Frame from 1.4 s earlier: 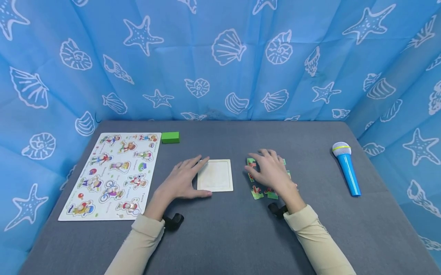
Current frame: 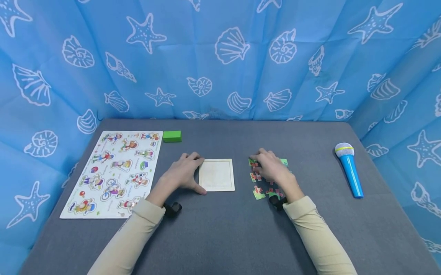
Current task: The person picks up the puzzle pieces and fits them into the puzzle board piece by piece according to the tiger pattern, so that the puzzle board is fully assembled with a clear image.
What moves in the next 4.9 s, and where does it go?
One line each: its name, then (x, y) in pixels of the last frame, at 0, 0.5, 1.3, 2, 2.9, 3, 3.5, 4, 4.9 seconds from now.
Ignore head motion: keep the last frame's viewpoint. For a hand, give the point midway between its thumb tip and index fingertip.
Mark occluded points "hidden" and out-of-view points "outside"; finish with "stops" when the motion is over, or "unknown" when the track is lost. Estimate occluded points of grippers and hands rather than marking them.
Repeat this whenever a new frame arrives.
green and orange corner puzzle piece: (253, 163) (251, 163) (237, 165) (211, 170) (207, 167) stops
right hand: (255, 163) (252, 164) (238, 167) (212, 173) (210, 168) (210, 168) (210, 165) (211, 164) (256, 157)

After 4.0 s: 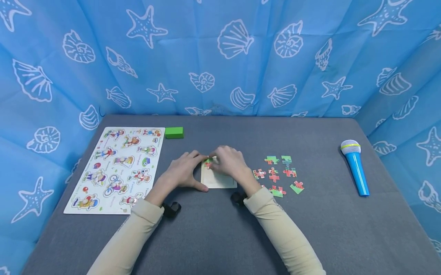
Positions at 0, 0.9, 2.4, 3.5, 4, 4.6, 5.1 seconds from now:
green-topped edge puzzle piece: (271, 160) hidden (271, 159) (271, 158) (262, 155) (240, 155) (222, 159)
right hand: (213, 162) (260, 155) (272, 161) (271, 159) (262, 155) (239, 156) (222, 160)

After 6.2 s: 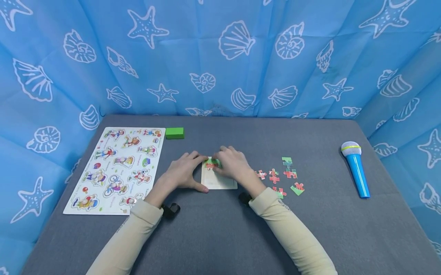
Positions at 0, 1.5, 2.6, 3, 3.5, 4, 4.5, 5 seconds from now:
right hand: (216, 164) (216, 165) (216, 167) (216, 166) (229, 158) (270, 154) (287, 159) (287, 162)

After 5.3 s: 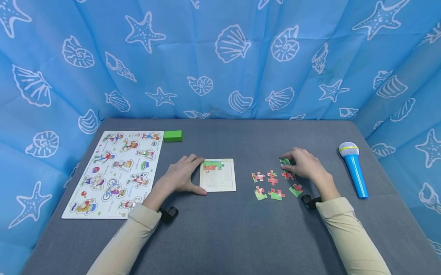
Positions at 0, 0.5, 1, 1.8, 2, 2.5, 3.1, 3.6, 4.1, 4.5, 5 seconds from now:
green and blue corner puzzle piece: (285, 162) (284, 161) (283, 160) (264, 157) (254, 156) (230, 162) (225, 163) stops
right hand: (285, 164) (284, 163) (283, 162) (263, 159) (253, 158) (229, 163) (225, 165) (226, 169) (226, 169) (234, 167) (255, 170)

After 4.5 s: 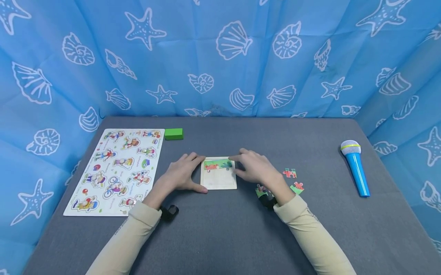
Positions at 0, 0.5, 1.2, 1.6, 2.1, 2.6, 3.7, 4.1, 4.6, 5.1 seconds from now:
orange and white edge puzzle piece: (259, 175) (259, 175) (258, 174) (258, 173) (255, 171) (238, 167) (210, 170) stops
right hand: (235, 166) (256, 168) (258, 176) (258, 176) (256, 173) (239, 169) (211, 174) stops

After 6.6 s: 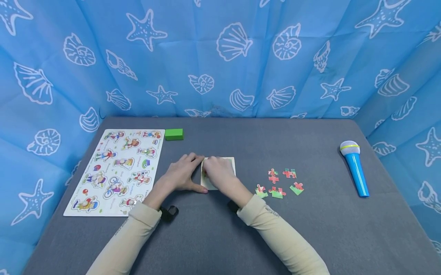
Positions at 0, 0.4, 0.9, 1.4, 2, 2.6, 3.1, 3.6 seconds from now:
right hand: (210, 173) (211, 172) (214, 171) (245, 167) (270, 173) (274, 177) (273, 179) (274, 181)

